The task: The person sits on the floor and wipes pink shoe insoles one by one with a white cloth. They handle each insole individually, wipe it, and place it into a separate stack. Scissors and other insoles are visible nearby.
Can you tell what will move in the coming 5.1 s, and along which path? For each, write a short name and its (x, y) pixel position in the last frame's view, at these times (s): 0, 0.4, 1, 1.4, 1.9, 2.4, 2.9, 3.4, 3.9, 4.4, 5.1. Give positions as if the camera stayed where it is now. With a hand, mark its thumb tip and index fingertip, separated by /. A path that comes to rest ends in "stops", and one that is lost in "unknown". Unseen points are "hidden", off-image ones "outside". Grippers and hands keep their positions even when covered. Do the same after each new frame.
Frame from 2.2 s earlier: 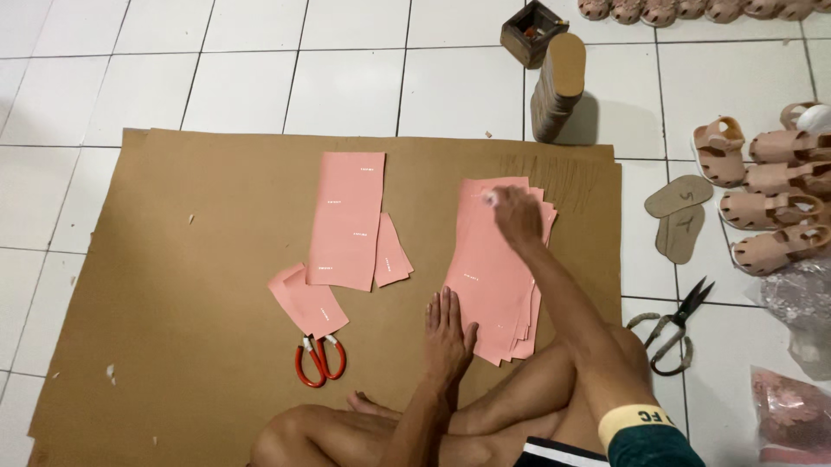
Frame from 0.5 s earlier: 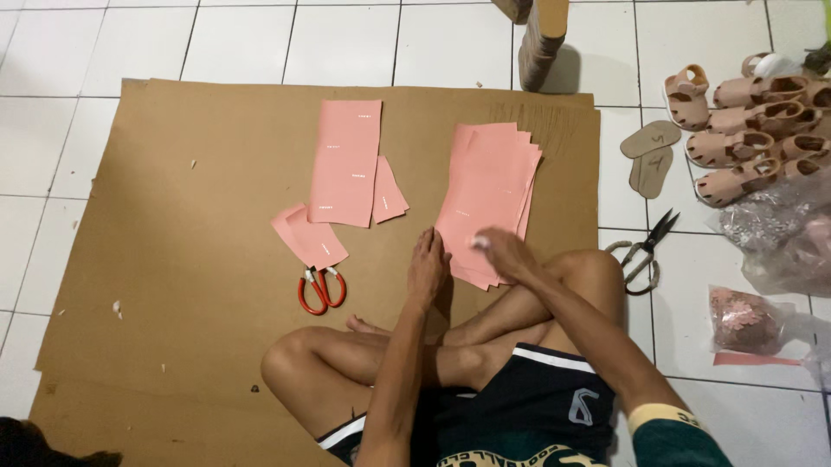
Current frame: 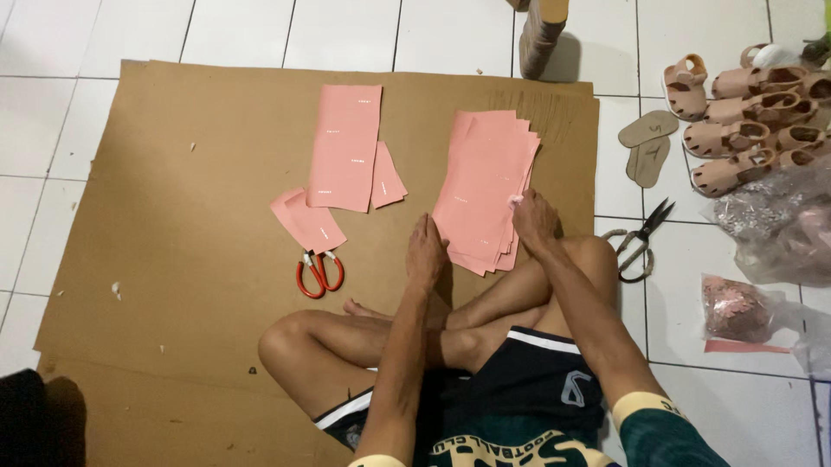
small white cloth: (515, 201) (484, 256) (509, 227) (522, 212) (516, 219) (514, 219) (510, 217) (493, 203) (476, 189) (458, 174) (508, 255)
pink rectangular insole sheet: (482, 191) (482, 191) (482, 191) (482, 191) (482, 191) (485, 181) (446, 114) (449, 207) (428, 230) (350, 130) (352, 148)
left hand: (446, 237)/(430, 211) (439, 236)/(430, 225) (443, 239)/(428, 229) (478, 256)/(478, 248) (492, 259)/(483, 254) (475, 224)/(465, 227) (382, 89)/(375, 103) (474, 276)/(481, 264) (398, 251)/(397, 238) (311, 171)/(293, 163) (473, 248)/(465, 216)
right hand: (508, 198)/(512, 196) (477, 259)/(478, 252) (501, 229)/(504, 233) (517, 209)/(528, 204) (512, 214)/(522, 204) (512, 214)/(520, 210) (510, 217)/(514, 204) (456, 219)/(445, 219) (444, 192)/(431, 200) (448, 156)/(447, 154) (504, 241)/(498, 236)

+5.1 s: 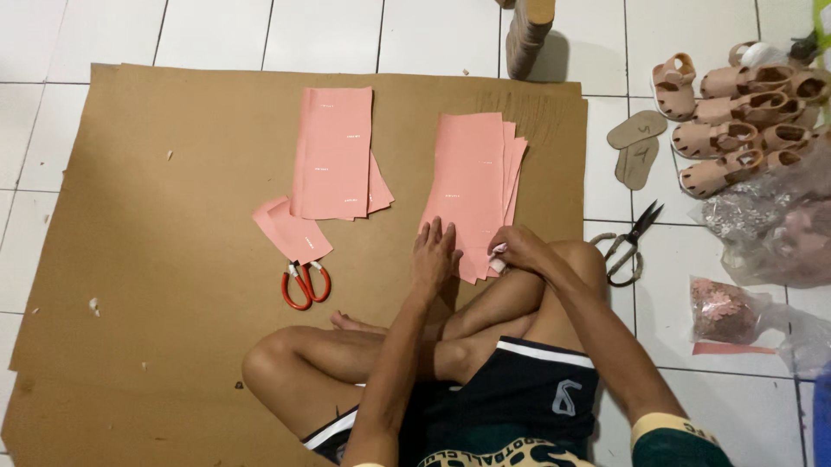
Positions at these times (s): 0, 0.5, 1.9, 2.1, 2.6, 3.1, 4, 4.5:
small white cloth: (497, 259) (444, 232) (519, 209) (511, 210) (451, 208) (446, 131) (461, 127) (446, 131)
left hand: (462, 253)/(453, 221) (445, 257)/(419, 213) (458, 263)/(454, 247) (455, 250)/(433, 242) (449, 248)/(446, 225) (453, 257)/(446, 232) (458, 189)/(439, 156) (454, 198)/(436, 160)
right hand: (493, 245)/(487, 240) (446, 235)/(437, 225) (525, 198)/(520, 190) (509, 193)/(513, 191) (452, 212)/(450, 204) (447, 127)/(450, 126) (456, 125)/(459, 127) (458, 123)/(454, 131)

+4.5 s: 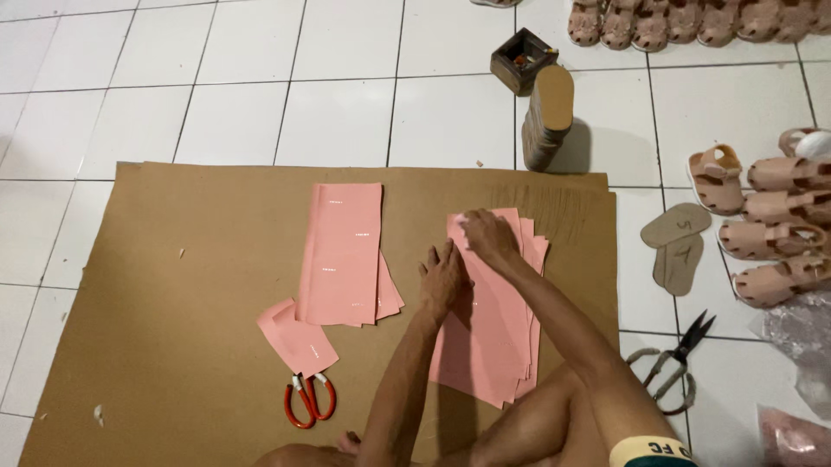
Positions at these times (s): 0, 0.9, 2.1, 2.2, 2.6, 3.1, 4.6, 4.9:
small white cloth: (461, 221) (512, 252) (515, 356) (528, 364) (502, 312) (458, 273) (527, 337) (496, 350)
left hand: (471, 285)/(452, 245) (506, 299)/(494, 258) (504, 302)/(498, 268) (492, 307)/(498, 277) (448, 361)/(435, 351) (455, 362)/(441, 345) (469, 340)/(448, 317) (474, 343)/(459, 312)
right hand: (474, 213)/(469, 219) (518, 254)/(513, 252) (519, 360)/(513, 350) (518, 364)/(515, 353) (493, 312)/(498, 306) (459, 279)/(465, 277) (510, 334)/(515, 319) (483, 354)/(482, 328)

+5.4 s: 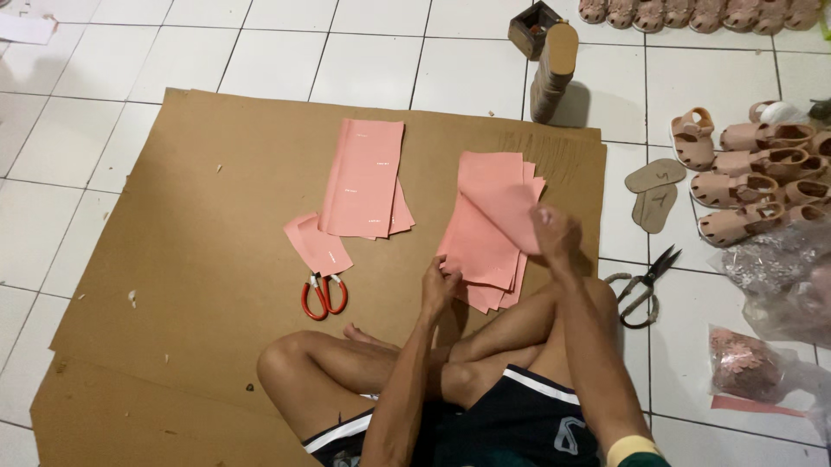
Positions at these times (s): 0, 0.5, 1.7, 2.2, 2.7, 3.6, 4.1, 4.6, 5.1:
small white cloth: (557, 198) (661, 76) (442, 172) (503, 229) (452, 255) (464, 204) (515, 181) (473, 166) (517, 154)
pink rectangular insole sheet: (499, 200) (583, 90) (368, 161) (365, 169) stops
left hand: (460, 270)/(449, 251) (462, 266)/(440, 249) (358, 189)/(367, 184) (345, 227)/(327, 222) (446, 279)/(443, 263) (446, 282)/(443, 268) (451, 265)/(444, 262) (468, 281)/(456, 252) (467, 276)/(458, 250)
right hand: (531, 208)/(537, 214) (661, 62)/(661, 53) (424, 144)/(422, 130) (500, 217)/(506, 207) (450, 255)/(448, 247) (463, 204)/(462, 199) (509, 174)/(515, 171) (477, 170)/(478, 170) (515, 153)/(517, 158)

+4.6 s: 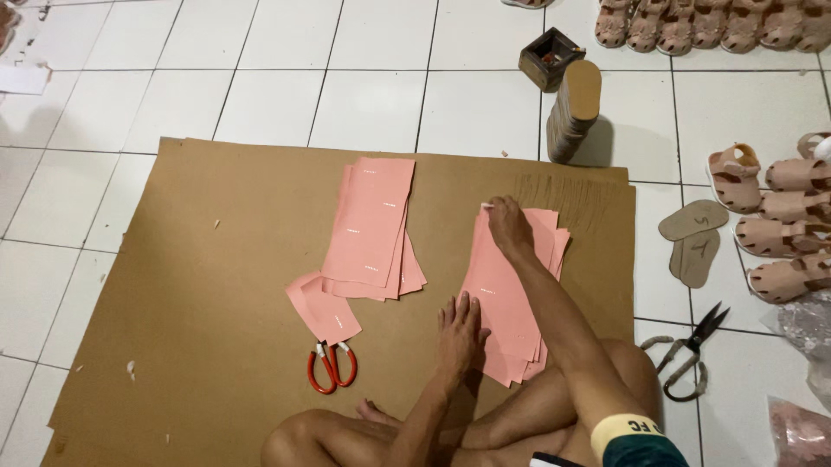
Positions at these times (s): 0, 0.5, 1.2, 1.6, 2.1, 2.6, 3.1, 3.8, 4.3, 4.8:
small white cloth: (487, 206) (535, 193) (497, 207) (487, 279) (485, 328) (541, 294) (504, 315) (524, 345) (517, 321) (529, 266)
left hand: (486, 331)/(473, 299) (486, 328)/(474, 299) (487, 327)/(473, 297) (452, 335)/(442, 317) (457, 337)/(446, 314) (492, 358)/(487, 327) (500, 357)/(474, 317) (499, 360)/(474, 319) (518, 355)/(502, 320) (515, 362)/(501, 328)
right hand: (492, 211)/(492, 210) (532, 192)/(535, 196) (494, 202)/(497, 199) (482, 277)/(484, 274) (475, 326)/(477, 320) (532, 296)/(532, 291) (502, 319)/(503, 316) (526, 342)/(520, 344) (518, 321)/(517, 314) (527, 270)/(527, 265)

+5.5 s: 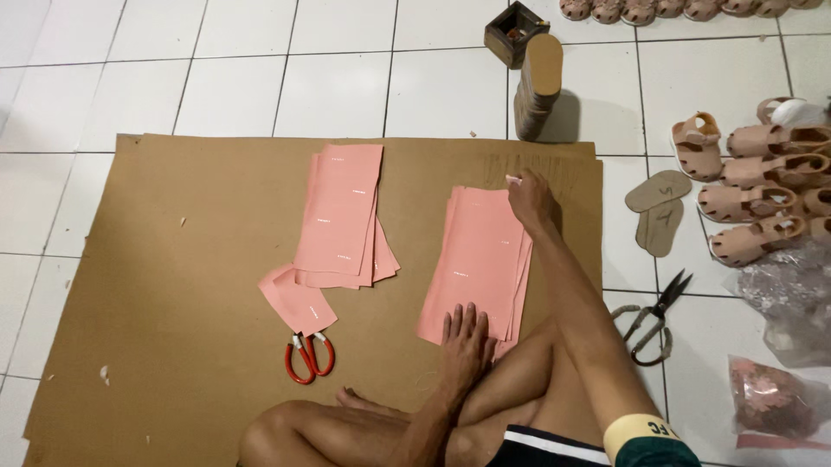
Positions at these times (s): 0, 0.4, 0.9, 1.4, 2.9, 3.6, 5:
small white cloth: (514, 180) (528, 279) (504, 302) (500, 296) (476, 233) (454, 261) (491, 338)
pink rectangular insole sheet: (476, 263) (486, 253) (432, 219) (333, 130) (338, 188) stops
left hand: (492, 340)/(483, 314) (454, 288)/(454, 290) (373, 221)/(371, 215) (271, 94)/(272, 91) (440, 328)/(428, 304) (440, 332)/(429, 309) (439, 324)/(428, 299)
right hand: (512, 180)/(516, 178) (525, 262)/(526, 256) (491, 284)/(500, 244) (493, 282)/(514, 235) (471, 239)/(471, 241) (454, 255)/(454, 254) (498, 334)/(490, 335)

